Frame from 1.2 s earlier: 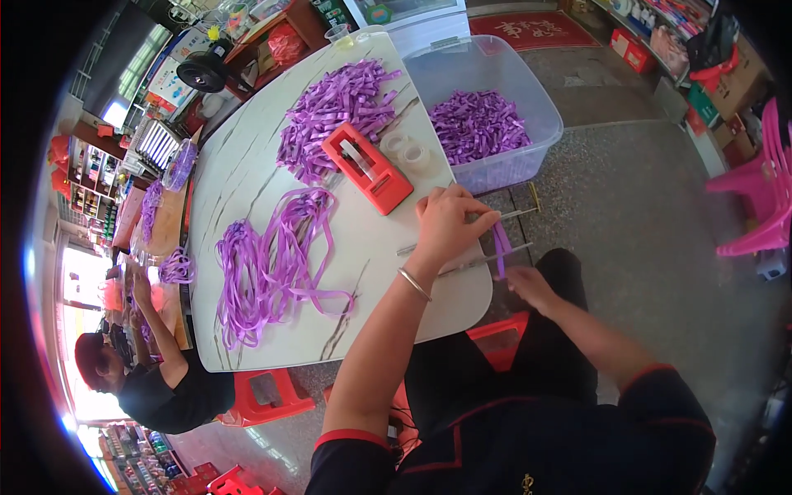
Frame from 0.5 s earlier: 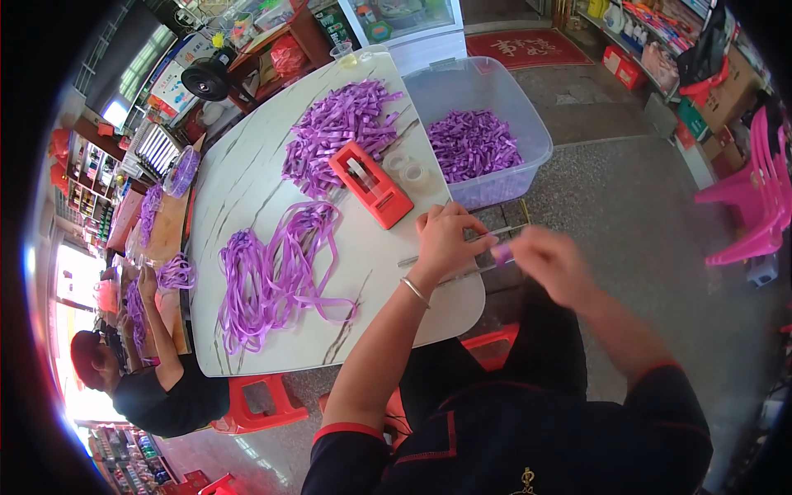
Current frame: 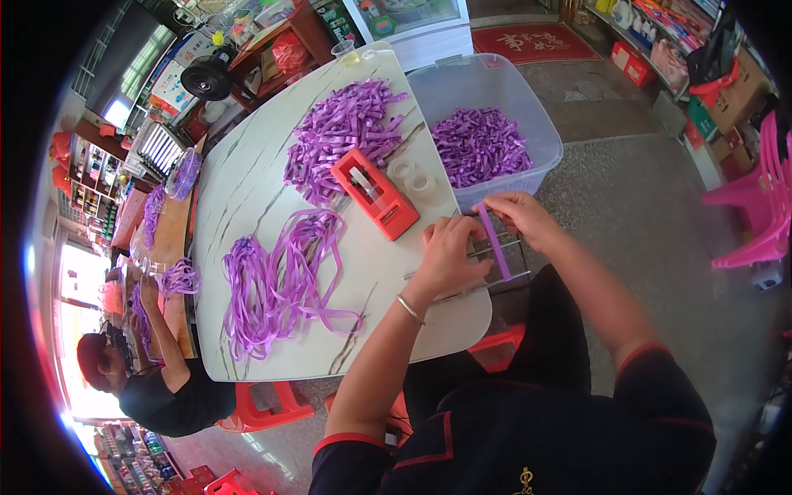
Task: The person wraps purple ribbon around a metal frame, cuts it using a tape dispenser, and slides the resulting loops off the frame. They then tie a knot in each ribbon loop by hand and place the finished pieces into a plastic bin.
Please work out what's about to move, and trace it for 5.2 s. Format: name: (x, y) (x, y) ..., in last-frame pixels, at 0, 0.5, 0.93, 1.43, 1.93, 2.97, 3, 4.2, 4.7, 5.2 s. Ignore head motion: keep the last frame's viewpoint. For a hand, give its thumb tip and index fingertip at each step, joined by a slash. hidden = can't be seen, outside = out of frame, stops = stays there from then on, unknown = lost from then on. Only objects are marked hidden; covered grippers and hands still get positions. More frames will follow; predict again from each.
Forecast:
left hand: (488, 262)/(482, 236) (490, 251)/(490, 245) (496, 258)/(487, 245) (493, 250)/(484, 232) (492, 295)/(506, 283) (483, 287)/(510, 286) (489, 288)/(507, 281) (491, 257)/(488, 255) (501, 291)/(511, 303) (498, 292)/(501, 297)
right hand: (489, 199)/(478, 210) (502, 248)/(497, 254) (502, 278)/(503, 276) (501, 277)/(500, 277) (504, 280)/(506, 283) (507, 283)/(504, 284) (507, 284)/(505, 285) (504, 281)/(505, 286) (509, 278)/(509, 283) (521, 279)/(521, 289)

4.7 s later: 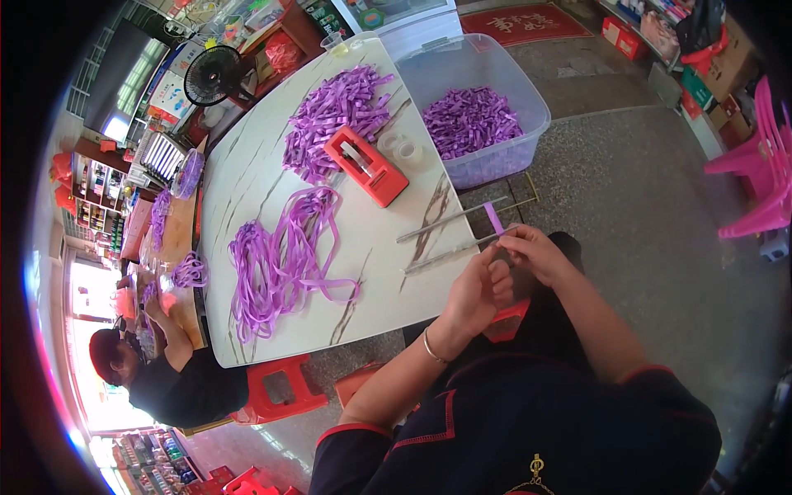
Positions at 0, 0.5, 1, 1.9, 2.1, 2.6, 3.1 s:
purple ribbon: (494, 219) (496, 218) (494, 224) (500, 237) (493, 220) (501, 226) (501, 223)
left hand: (492, 248)/(504, 259) (488, 248)/(492, 253) (494, 263)/(503, 241) stops
right hand: (501, 237)/(503, 244) (512, 236)/(514, 247) (380, 162)/(386, 163) (409, 181)/(417, 176) (450, 183)/(457, 186) (500, 217)/(509, 212) (505, 219)/(516, 201)

